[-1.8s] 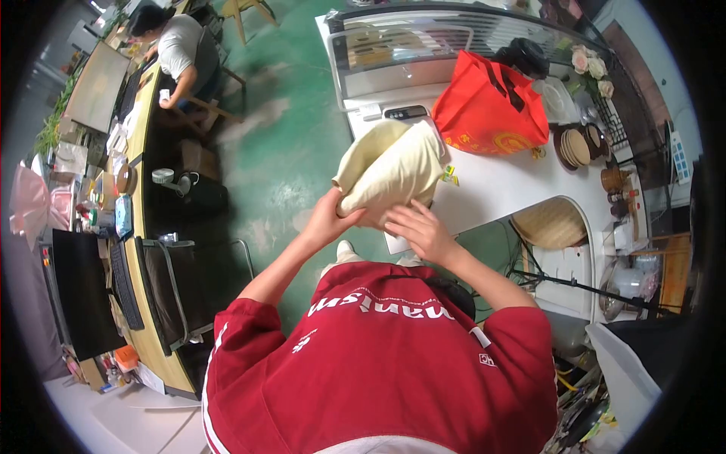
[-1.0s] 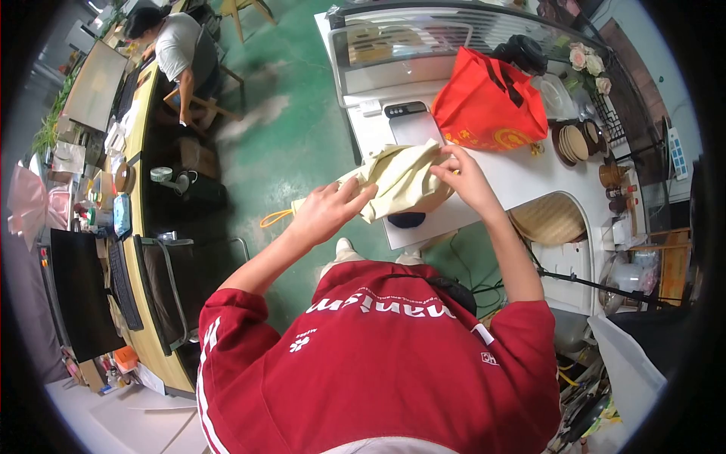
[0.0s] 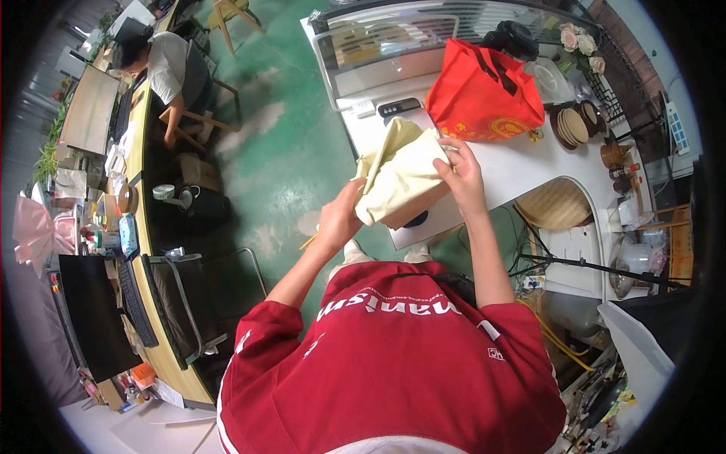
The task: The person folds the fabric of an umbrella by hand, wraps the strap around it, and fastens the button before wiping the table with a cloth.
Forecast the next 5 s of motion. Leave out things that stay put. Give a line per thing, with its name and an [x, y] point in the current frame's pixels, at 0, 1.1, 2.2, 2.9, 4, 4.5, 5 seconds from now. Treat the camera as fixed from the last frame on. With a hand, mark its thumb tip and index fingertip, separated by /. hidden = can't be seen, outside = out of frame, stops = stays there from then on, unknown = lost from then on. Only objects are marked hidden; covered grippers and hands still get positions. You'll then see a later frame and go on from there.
pale yellow folding umbrella: [397, 176] [418, 197] [411, 157] [410, 176] [421, 171] [424, 168] [426, 167]
left hand: [369, 210]/[365, 182] [379, 225]/[388, 184] [395, 227]/[398, 210] [411, 237]/[426, 229] [387, 202]/[393, 174] [400, 198]/[401, 186] [388, 214]/[378, 177]
right hand: [434, 165]/[437, 142] [413, 216]/[401, 199] [447, 163]/[430, 145] [427, 182]/[417, 169] [441, 161]/[416, 162] [448, 169]/[425, 160] [443, 161]/[435, 157]

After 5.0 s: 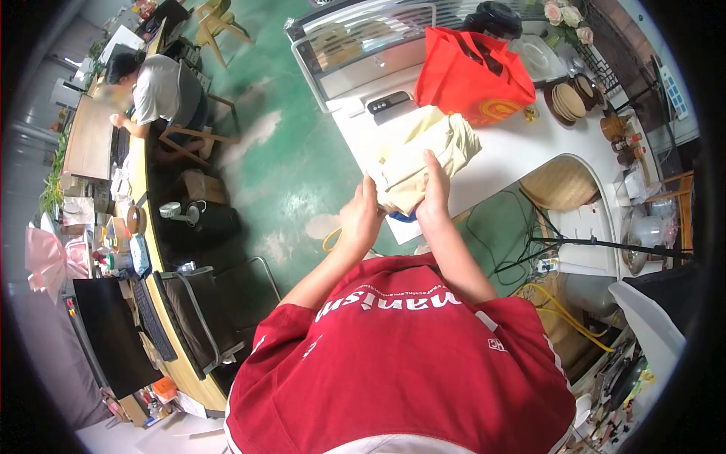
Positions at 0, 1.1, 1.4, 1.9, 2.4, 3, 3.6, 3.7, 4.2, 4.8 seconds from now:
pale yellow folding umbrella: [414, 159] [423, 162] [428, 158] [439, 155] [436, 154] [437, 156] [441, 151] [428, 142] [397, 139] [388, 153]
left hand: [382, 210]/[367, 174] [371, 213]/[382, 172] [373, 202]/[356, 159] [416, 203]/[410, 160] [402, 207]/[400, 180] [394, 219]/[399, 192] [421, 209]/[412, 151] [420, 195]/[405, 142] [396, 183]/[391, 157] [381, 189]/[368, 153]
right hand: [430, 151]/[423, 147] [428, 168]/[424, 141] [427, 151]/[434, 129] [433, 146]/[443, 136] [445, 145]/[445, 133] [448, 147]/[437, 137] [432, 143]/[433, 134] [426, 145]/[428, 134] [405, 187]/[409, 188] [444, 174]/[442, 190]

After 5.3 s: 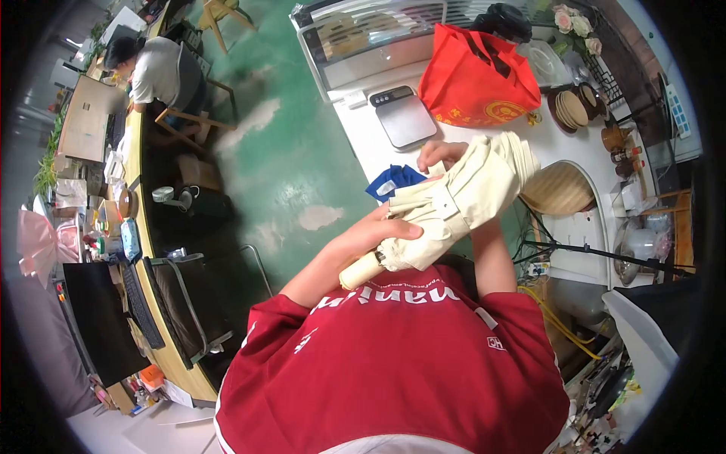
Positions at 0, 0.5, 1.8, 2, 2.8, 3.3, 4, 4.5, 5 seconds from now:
pale yellow folding umbrella: [448, 207] [450, 231] [448, 244] [425, 213] [425, 239] [366, 149] [411, 189] [430, 167] [442, 180]
left hand: [422, 227]/[435, 196] [416, 244]/[438, 229] [417, 263]/[437, 228] [396, 241]/[409, 193] [394, 279]/[413, 229] [372, 185]/[353, 152] [372, 219]/[380, 190] [335, 200]/[321, 160] [367, 226]/[365, 205]
right hand: [451, 179]/[430, 167] [456, 185]/[437, 186] [456, 196]/[441, 192] [441, 195]/[440, 180] [425, 141]/[415, 136] [398, 222]/[383, 215] [435, 196]/[441, 155] [482, 182]/[493, 155] [484, 175]/[494, 152]

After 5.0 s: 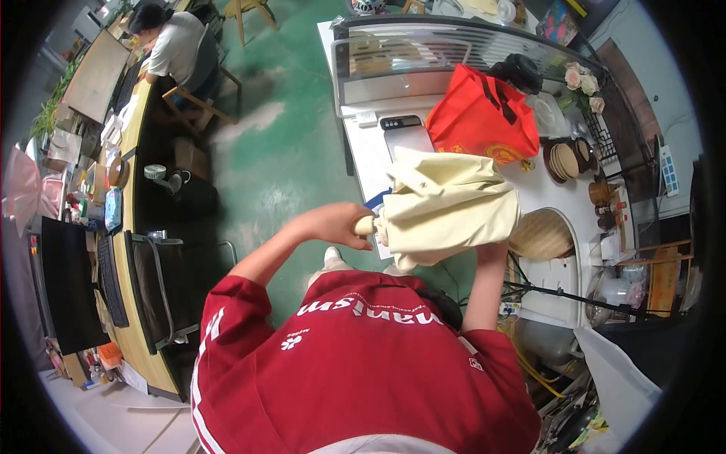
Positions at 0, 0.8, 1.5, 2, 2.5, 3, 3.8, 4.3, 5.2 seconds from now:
pale yellow folding umbrella: [442, 208] [337, 112] [425, 212] [416, 163] [408, 132] [411, 152] [387, 150] [398, 135] [395, 138]
left hand: [369, 238]/[369, 219] [322, 201]/[319, 194] [352, 199]/[356, 193] [371, 159]/[377, 148] [363, 103]/[370, 104] [392, 110]/[398, 109] [366, 184]/[360, 180] [403, 174]/[399, 184] [422, 176]/[415, 187]
right hand: [480, 209]/[492, 189] [449, 198]/[432, 190] [443, 229]/[438, 209] [446, 157]/[432, 156] [446, 135]/[432, 137] [446, 152]/[438, 153] [393, 113]/[396, 108] [380, 128]/[375, 117] [448, 189]/[456, 176]

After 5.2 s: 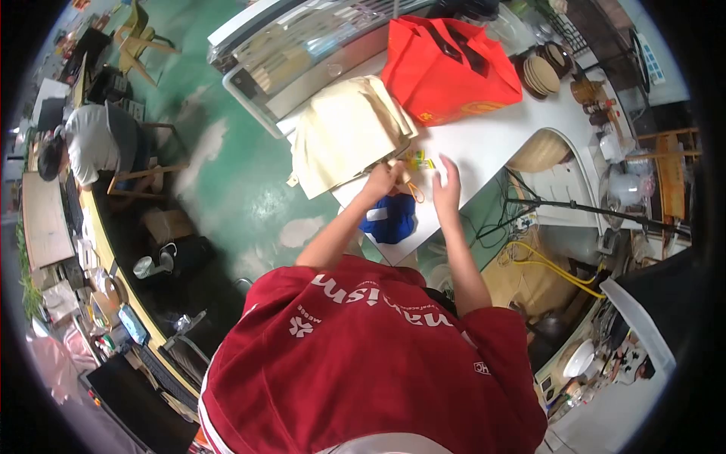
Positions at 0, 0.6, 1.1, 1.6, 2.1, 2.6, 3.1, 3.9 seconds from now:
blue cloth: [388, 217] [400, 214] [485, 165] [460, 179] [477, 171] [394, 232] [389, 225] [385, 232]
left hand: [400, 166]/[396, 179] [368, 227]/[368, 209] [400, 243]/[395, 222] [405, 247]/[395, 219] [407, 252]/[395, 217] [386, 247]/[372, 229] [398, 249]/[362, 242] [388, 249]/[378, 239]
right hand: [434, 174]/[439, 156] [398, 232]/[387, 220] [475, 175]/[474, 160] [468, 189]/[455, 187] [464, 178]/[466, 163] [400, 226]/[387, 219] [401, 244]/[385, 233] [393, 237]/[380, 229]

